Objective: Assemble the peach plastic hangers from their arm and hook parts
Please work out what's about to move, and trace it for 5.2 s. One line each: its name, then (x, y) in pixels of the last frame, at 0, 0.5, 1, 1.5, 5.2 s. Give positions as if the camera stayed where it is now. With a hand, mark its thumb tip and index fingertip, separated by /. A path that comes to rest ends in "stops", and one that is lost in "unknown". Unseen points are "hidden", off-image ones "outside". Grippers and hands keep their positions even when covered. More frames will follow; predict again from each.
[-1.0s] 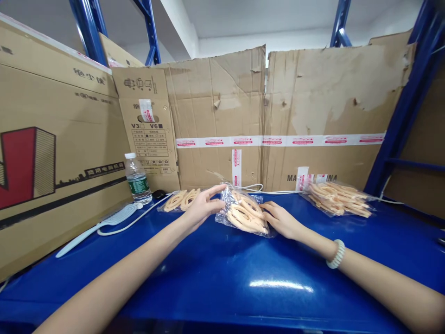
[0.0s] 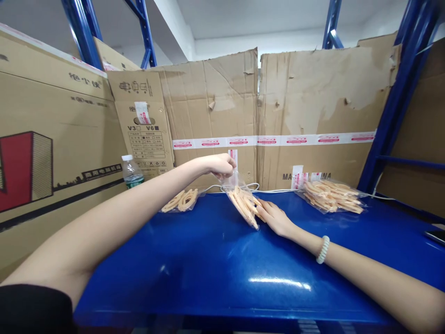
clear plastic bag: (238, 193) (231, 189) (223, 188) (214, 168) (177, 196)
peach folding hanger: (245, 211) (242, 210) (260, 227) (260, 233) (260, 233)
peach folding hanger: hidden hidden (230, 215) (223, 194) (223, 194)
peach folding hanger: hidden hidden (251, 210) (250, 193) (250, 193)
left hand: (240, 168)/(239, 167) (239, 165)/(239, 162) (237, 164)/(236, 162) (198, 151)/(213, 142) (232, 212)/(232, 202)

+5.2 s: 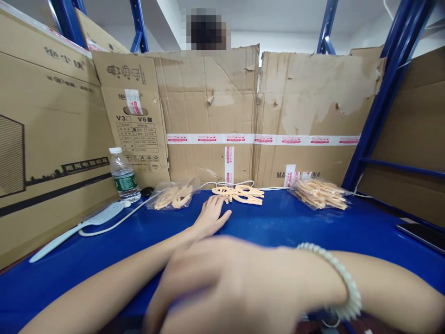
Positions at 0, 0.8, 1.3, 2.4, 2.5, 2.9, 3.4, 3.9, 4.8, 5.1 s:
peach folding hanger: (248, 199) (249, 200) (252, 200) (241, 214) (239, 213) (237, 209) (239, 216) (234, 228) (227, 242) (226, 242)
peach hanger outer arm: hidden hidden hidden hidden hidden (258, 187) (266, 195) (263, 210) (262, 228) (269, 239)
left hand: (231, 209)/(230, 199) (229, 209)/(229, 200) (228, 207)/(228, 199) (233, 208)/(231, 208) (230, 203)/(229, 205) (222, 196)/(222, 196) (240, 212)/(237, 219) (241, 218)/(240, 221) (242, 226)/(243, 236) (247, 225)/(241, 235)
right hand: (197, 284)/(186, 311) (255, 203)/(257, 200) (258, 200)/(262, 203) (248, 209)/(251, 210) (248, 210)/(252, 211) (256, 200)/(261, 202) (251, 209)/(258, 206) (244, 219)/(252, 217) (252, 224)/(244, 231) (251, 226)/(245, 232)

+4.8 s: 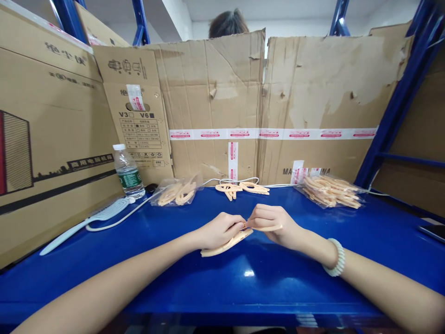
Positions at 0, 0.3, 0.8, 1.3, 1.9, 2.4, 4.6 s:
peach folding hanger: (229, 241) (228, 241) (226, 225) (229, 221) (232, 224) (237, 217) hidden
peach hanger outer arm: (267, 227) (275, 239) (275, 207) (273, 214) stops
curved peach hanger link: hidden hidden hidden hidden hidden (255, 201) (258, 216)
left hand: (245, 224)/(247, 235) (251, 223)/(245, 234) (237, 202)/(240, 203) (233, 198)/(236, 198) (233, 197)/(239, 201) (238, 203)/(242, 207) unknown
right hand: (257, 222)/(248, 230) (255, 225)/(249, 231) (276, 213)/(268, 201) (274, 209)/(269, 204) (239, 239)/(239, 241) (246, 225)/(244, 228) (275, 223)/(267, 214)

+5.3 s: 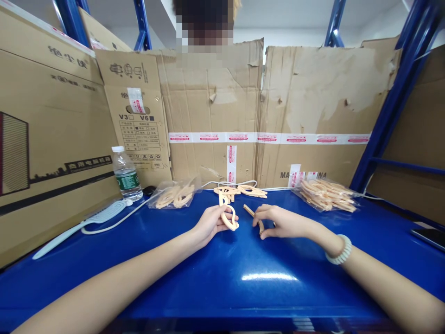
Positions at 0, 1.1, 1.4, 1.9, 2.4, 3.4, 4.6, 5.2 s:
peach folding hanger: (228, 216) (237, 227) (235, 226) (234, 234) (226, 238) (233, 228) stops
curved peach hanger link: (256, 218) (256, 210) stops
peach hanger outer arm: hidden hidden (249, 221) (267, 241) (248, 222) hidden hidden hidden
peach hanger hook: (231, 212) (251, 243) (248, 242) (229, 251) (228, 251) (237, 217) hidden hidden
left hand: (231, 204)/(233, 207) (240, 212)/(242, 213) (239, 214)/(242, 211) (239, 224)/(246, 221) (241, 225)/(239, 225) (231, 206)/(230, 207) (242, 227)/(242, 231) (239, 230)/(238, 235)
right hand: (259, 240)/(254, 229) (246, 221)/(239, 215) (250, 209)/(247, 206) (245, 220)/(245, 229) (243, 224)/(252, 236) (244, 244)/(234, 234) (242, 236)/(248, 235) (240, 241)/(244, 241)

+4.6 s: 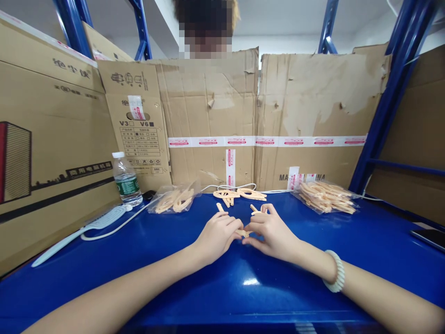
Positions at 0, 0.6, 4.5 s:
peach folding hanger: (234, 228) (232, 231) (227, 211)
right hand: (241, 240)/(248, 239) (240, 245)/(244, 245) (188, 233)/(176, 236)

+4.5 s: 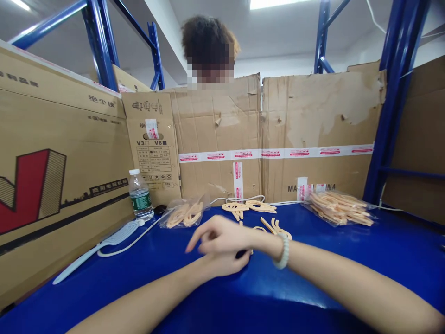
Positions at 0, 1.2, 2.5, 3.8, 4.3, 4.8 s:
peach folding hanger: (234, 206) (234, 205) (246, 226) (248, 254) (242, 265) (241, 271)
peach hanger outer arm: hidden hidden (277, 230) (281, 226) (282, 234) (285, 246)
right hand: (202, 248)/(191, 251) (235, 204)/(236, 201) (264, 227)/(267, 232) (264, 241)/(265, 240) (266, 247)/(261, 251) (269, 247)/(261, 256)

